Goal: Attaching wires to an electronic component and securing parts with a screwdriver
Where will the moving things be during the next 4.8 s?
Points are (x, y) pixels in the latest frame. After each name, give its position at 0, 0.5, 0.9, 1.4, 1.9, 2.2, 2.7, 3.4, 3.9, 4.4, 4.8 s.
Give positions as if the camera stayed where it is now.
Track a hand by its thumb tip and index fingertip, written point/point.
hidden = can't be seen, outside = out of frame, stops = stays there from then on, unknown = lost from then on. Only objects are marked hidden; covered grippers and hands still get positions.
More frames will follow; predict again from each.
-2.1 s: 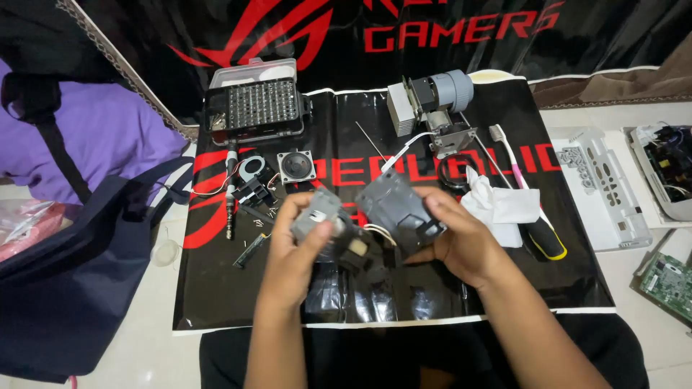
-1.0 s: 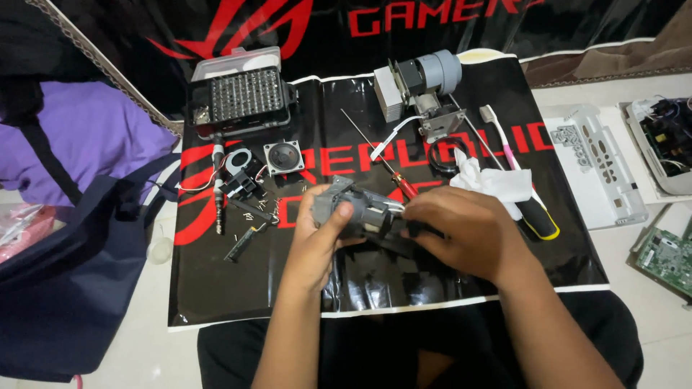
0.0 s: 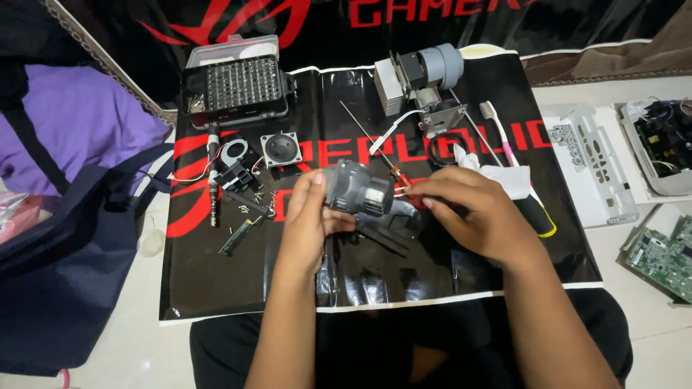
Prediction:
gray projector lamp module with wires: (359, 190) (359, 189) (364, 191) (373, 193) (372, 193) (375, 195) (381, 199) (380, 198) (378, 195) (376, 194) (376, 206)
left hand: (316, 177)/(329, 173) (316, 178)/(328, 175) (321, 179)/(332, 176) (333, 178)/(343, 169) (334, 178)/(348, 169) (343, 181)/(354, 174) (352, 187)/(360, 175) (350, 181)/(359, 172) (388, 200)/(360, 164) (401, 217)/(362, 161) (405, 225)/(358, 184)
right hand: (429, 203)/(409, 194) (428, 210)/(426, 176) (439, 208)/(430, 207) (430, 204)/(424, 204) (434, 219)/(432, 202) (432, 226)/(431, 211) (438, 230)/(422, 211) (436, 221)/(425, 216) (431, 228)/(435, 221) (429, 226)/(423, 221) (427, 227)/(426, 205)

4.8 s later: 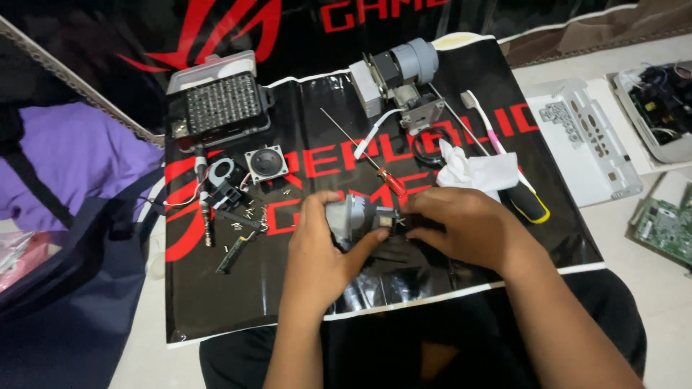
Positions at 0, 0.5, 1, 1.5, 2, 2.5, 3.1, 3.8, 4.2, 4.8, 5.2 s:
gray projector lamp module with wires: (358, 219) (363, 247) stops
black plastic lamp housing bracket: (378, 246) (380, 248) (375, 233) (377, 227) stops
long red-handled screwdriver: (365, 157) (365, 157) (365, 157) (365, 157) (363, 169) (375, 159) (497, 112) (494, 144) (490, 148) stops
left hand: (388, 236)/(339, 199) (379, 292)/(339, 227) (362, 326)/(333, 249) (216, 241)/(205, 226) (250, 219)/(244, 207) (250, 213)/(249, 200) (297, 207)/(297, 183) (352, 210)/(345, 176) (348, 212)/(333, 159) stops
right hand: (414, 234)/(409, 212) (405, 221)/(387, 199) (364, 205)/(351, 200) (389, 202)/(383, 182) (397, 204)/(374, 167) (405, 181)/(404, 164) (516, 97)/(523, 74) (549, 114)/(557, 70) (545, 118)/(520, 111) (544, 125)/(522, 115) (543, 126)/(520, 114)

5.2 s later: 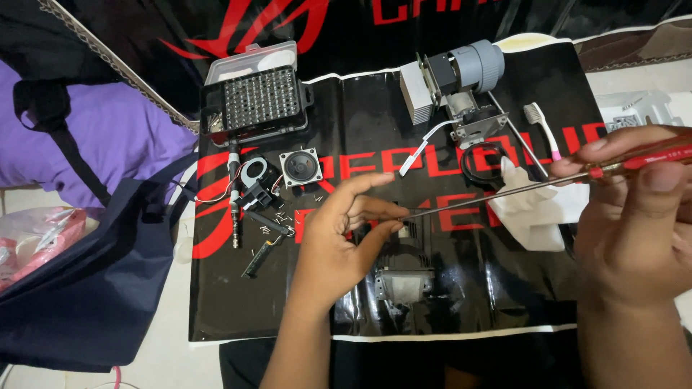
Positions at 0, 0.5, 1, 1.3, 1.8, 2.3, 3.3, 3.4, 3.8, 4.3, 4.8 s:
long red-handled screwdriver: (571, 177) (568, 185) (566, 188) (565, 188) (558, 179) (518, 182) (441, 194) (433, 190) (398, 166) (428, 152) (511, 146)
left hand: (395, 229)/(389, 176) (392, 224)/(392, 183) (396, 224)/(392, 185) (400, 224)/(400, 190) (381, 219)/(394, 185) (381, 217)/(392, 187) (376, 221)/(383, 191) (375, 221)/(380, 193) (373, 220)/(381, 190) (367, 225)/(372, 192) (374, 224)/(381, 189)
right hand: (670, 170)/(631, 145) (569, 191)/(677, 118) (586, 193)/(680, 131) (592, 192)/(588, 174) (580, 178)/(582, 165) (546, 176)/(608, 131) (478, 186)/(501, 146) (470, 186)/(490, 142) (433, 152)/(426, 100) (471, 120)/(477, 72) (541, 133)/(536, 118)

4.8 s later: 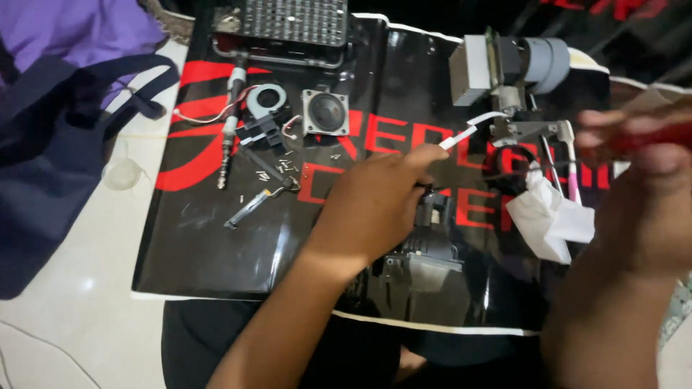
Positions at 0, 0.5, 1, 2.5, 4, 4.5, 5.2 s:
long red-handled screwdriver: (611, 148) (604, 138) (615, 141) (574, 142) (580, 141) (558, 135) (513, 130)
left hand: (416, 194)/(439, 157) (424, 193)/(452, 151) (425, 192)/(454, 147) (422, 192)/(456, 155) (420, 185)/(444, 147) (421, 183)/(437, 145) (399, 174)/(412, 142)
right hand: (648, 142)/(640, 125) (641, 149)/outside (588, 154)/outside (574, 160)/(669, 101) (572, 156)/outside (555, 108)/(636, 83) (544, 74)/(606, 36)

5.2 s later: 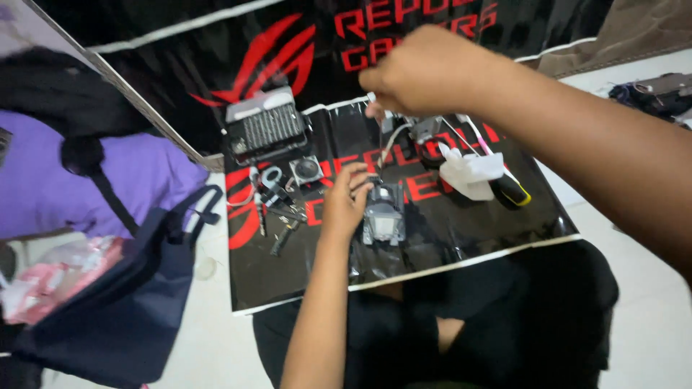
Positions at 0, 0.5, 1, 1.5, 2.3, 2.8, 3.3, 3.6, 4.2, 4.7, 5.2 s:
gray projector lamp module with wires: (383, 215) (383, 215) (383, 215) (383, 215) (383, 215) (383, 215) (383, 215) (383, 215) (412, 220) (410, 222) (407, 223)
black plastic lamp housing bracket: (398, 201) (398, 201) (398, 201) (398, 201) (398, 201) (398, 201) (398, 201) (398, 201) (424, 210) stops
long red-handled screwdriver: (381, 135) (370, 158) (385, 154) (404, 149) (425, 162) (437, 169) (423, 154) (414, 155) (400, 142) (403, 149) (398, 156)
left hand: (367, 189)/(364, 167) (357, 191)/(357, 181) (327, 215)/(319, 195) (379, 193)/(384, 171) unknown
right hand: (375, 109)/(392, 87) (355, 143)/(364, 113) (329, 167)/(316, 160) (421, 143)/(412, 114) (427, 153)/(426, 137) (433, 153)/(427, 133) (430, 143)/(425, 127) (431, 139)/(427, 122) (410, 129)/(413, 119) (407, 136)/(417, 114) (415, 138)/(430, 122)

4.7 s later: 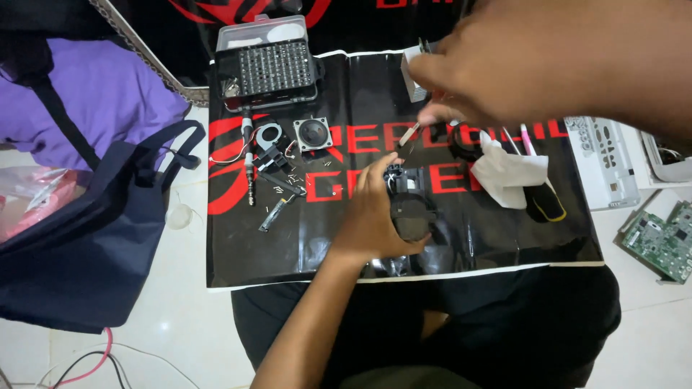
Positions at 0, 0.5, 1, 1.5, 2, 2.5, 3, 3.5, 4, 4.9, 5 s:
long red-handled screwdriver: (425, 124) (416, 131) (412, 137) (406, 146) (416, 131) (421, 133) (414, 141) (416, 137) (415, 134) (419, 122) (420, 121)
right hand: (435, 108)/(454, 79) (444, 112)/(468, 93) (464, 105)/(426, 101) (445, 117)/(427, 101) (441, 95)/(460, 88) (468, 110)/(467, 97) (462, 106)/(432, 93) (425, 112)/(445, 83) (407, 105)/(454, 96) (464, 107)/(428, 88) (450, 111)/(443, 87)

